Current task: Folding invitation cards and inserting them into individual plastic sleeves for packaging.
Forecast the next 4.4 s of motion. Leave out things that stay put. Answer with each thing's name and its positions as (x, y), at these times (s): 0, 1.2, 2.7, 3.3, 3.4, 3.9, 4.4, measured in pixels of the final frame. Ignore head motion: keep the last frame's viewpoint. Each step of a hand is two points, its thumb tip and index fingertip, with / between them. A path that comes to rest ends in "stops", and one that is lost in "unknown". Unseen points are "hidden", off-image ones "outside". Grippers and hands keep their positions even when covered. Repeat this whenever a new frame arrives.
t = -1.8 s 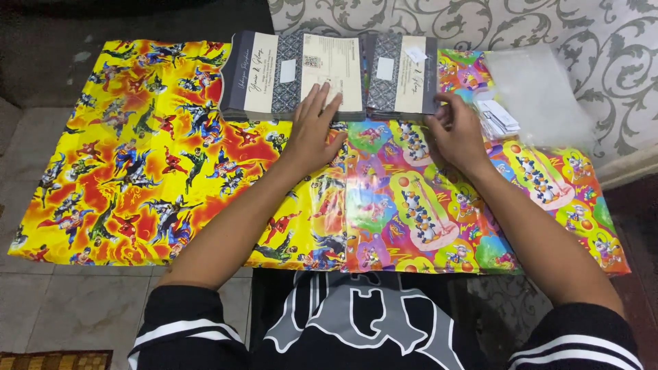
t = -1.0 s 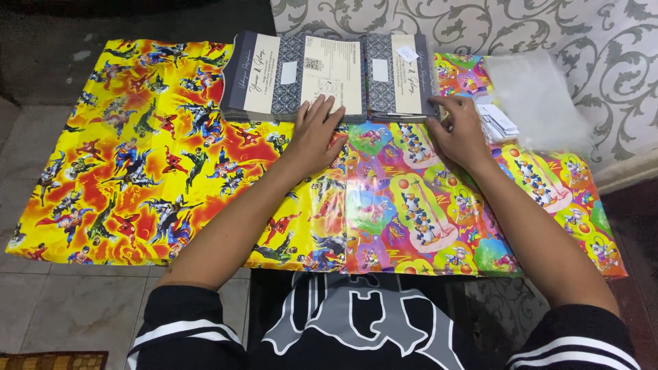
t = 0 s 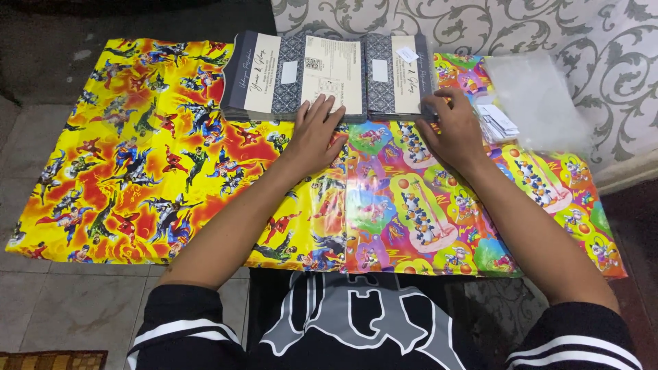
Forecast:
left hand: (346, 137)/(344, 111) (346, 137)/(353, 112) (373, 117)/(375, 90) (371, 118)/(377, 92) (372, 117)/(375, 90) (372, 118)/(373, 89) (368, 116)/(366, 104)
right hand: (419, 119)/(424, 98) (422, 115)/(428, 103) (419, 122)/(436, 93) stops

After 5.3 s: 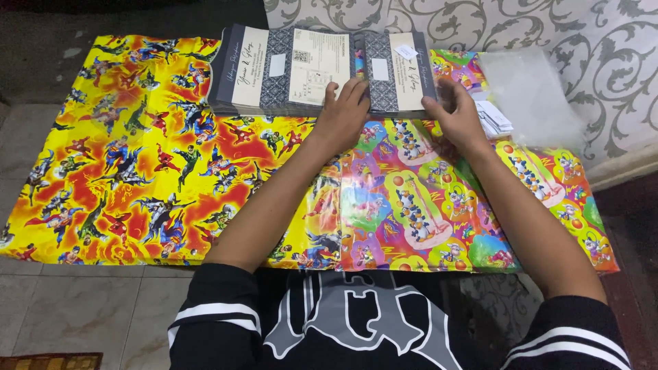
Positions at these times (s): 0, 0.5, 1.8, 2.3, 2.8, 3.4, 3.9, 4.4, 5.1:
stack of plastic-sleeved invitations: (399, 73) (407, 76) (415, 83) (427, 99) (422, 123) (432, 106) (368, 64) (417, 61) (432, 66)
left hand: (367, 116)/(365, 101) (379, 121)/(371, 110) (399, 117)/(370, 91) (404, 122)/(378, 74) (400, 137)/(385, 98) (397, 120)/(390, 102) (368, 86)/(346, 93) (361, 79)/(331, 76) (360, 116)/(362, 105)
right hand: (421, 101)/(441, 80) (426, 91)/(440, 77) (415, 134)/(436, 88) (411, 117)/(427, 106) (408, 140)/(417, 100) (407, 100)/(437, 95) (416, 117)/(404, 118) (442, 96)/(444, 86) (466, 82)/(464, 74)

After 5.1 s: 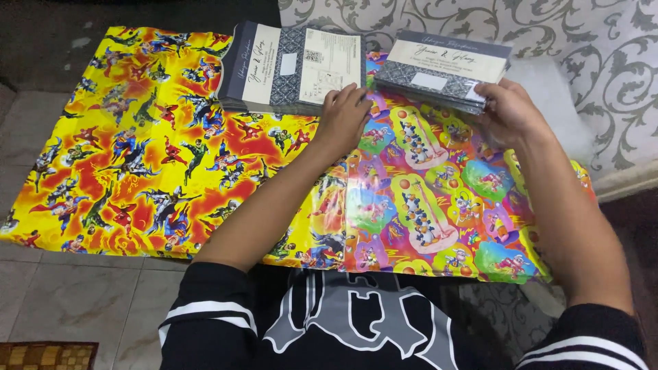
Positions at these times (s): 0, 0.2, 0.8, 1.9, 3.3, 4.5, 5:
stack of plastic-sleeved invitations: (442, 70) (437, 67) (430, 57) (424, 64) stops
small batch of invitation cards: hidden hidden hidden hidden hidden (308, 77) (326, 104)
left hand: (367, 118)/(370, 107) (364, 116)/(369, 106) (363, 115)/(370, 106) (359, 117)/(370, 108) (318, 84)/(291, 66) (357, 102)/(322, 82) (388, 153)/(350, 111)
right hand: (475, 87)/(473, 80) (475, 81)/(473, 83) (475, 64)/(478, 66) (398, 88)/(398, 67) (368, 154)/(370, 132) (368, 153)/(382, 106) (377, 151)/(374, 125)

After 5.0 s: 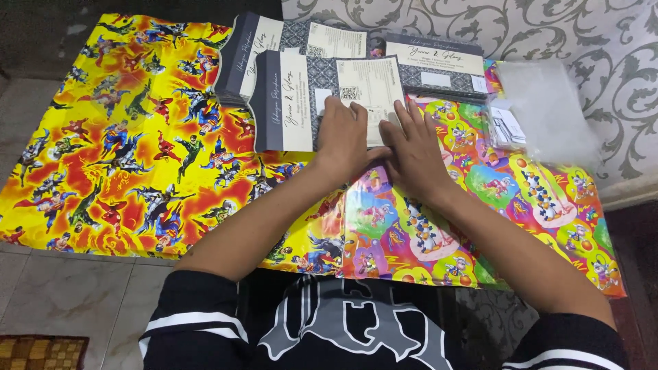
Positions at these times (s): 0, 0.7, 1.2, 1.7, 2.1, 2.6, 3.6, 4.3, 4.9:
small batch of invitation cards: (329, 102) (352, 108) (392, 148) (387, 177) (385, 176) (387, 178) (381, 174) (378, 174) (400, 180)
left hand: (392, 156)/(354, 110) (392, 121)/(385, 113) (412, 124)/(408, 91) (404, 196)/(392, 143) (404, 201)/(392, 145) (400, 203)/(396, 139) (397, 204)/(395, 135) (411, 170)/(408, 123) (378, 126)/(377, 129)
right hand: (381, 153)/(379, 126) (433, 115)/(434, 105) (459, 92)/(465, 81) (392, 154)/(393, 128) (384, 159)/(387, 132) (401, 167)/(408, 126) (451, 136)/(428, 118) (394, 148)/(397, 115) (407, 156)/(389, 148)

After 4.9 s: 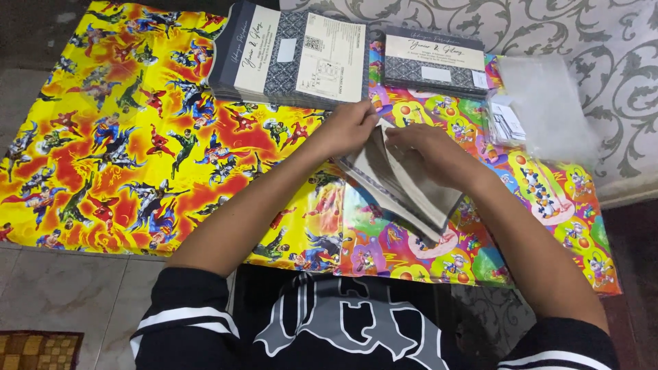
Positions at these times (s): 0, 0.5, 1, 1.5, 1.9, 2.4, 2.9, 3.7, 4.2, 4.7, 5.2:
small batch of invitation cards: (399, 177) (410, 169) (407, 172) (409, 172) (410, 172) stops
left hand: (378, 122)/(376, 125) (389, 186)/(380, 138) (386, 193)/(369, 132) (387, 193)/(368, 136) (384, 192)/(369, 138) (385, 191)/(370, 141) (387, 192)/(375, 128) (394, 190)/(381, 128) (389, 195)/(381, 133) (393, 192)/(379, 138) (386, 192)/(379, 131)
right hand: (407, 152)/(389, 144) (391, 152)/(375, 138) (373, 155)/(375, 130) (378, 151)/(378, 139) (413, 144)/(412, 144) (430, 139)/(444, 131) (384, 153)/(379, 126) (390, 153)/(386, 127) (434, 148)/(434, 151) (383, 163)/(387, 145) (382, 160)/(387, 138)

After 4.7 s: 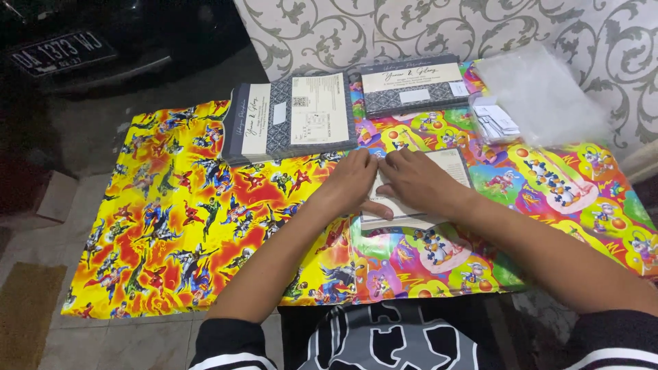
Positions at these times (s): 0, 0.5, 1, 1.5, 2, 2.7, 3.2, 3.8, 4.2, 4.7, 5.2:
small batch of invitation cards: (415, 188) (414, 190) (415, 192) (415, 192) (415, 193) (417, 196) (418, 195) (418, 193) (424, 199) (416, 192) (414, 193)
left hand: (395, 216)/(373, 167) (391, 215)/(374, 160) (390, 215)/(380, 164) (391, 214)/(380, 165) (392, 215)/(380, 164) (396, 215)/(384, 168) (398, 215)/(383, 166) (398, 213)/(382, 165) (402, 217)/(387, 168) (389, 211)/(371, 164) (392, 210)/(377, 160)
right hand: (381, 190)/(382, 172) (380, 187)/(382, 166) (384, 183)/(396, 162) (385, 184)/(400, 162) (389, 179)/(409, 164) (410, 180)/(443, 168) (416, 182)/(423, 175) (406, 181)/(394, 164) (439, 171)/(420, 166) (490, 167)/(485, 166) (420, 176)/(400, 166)

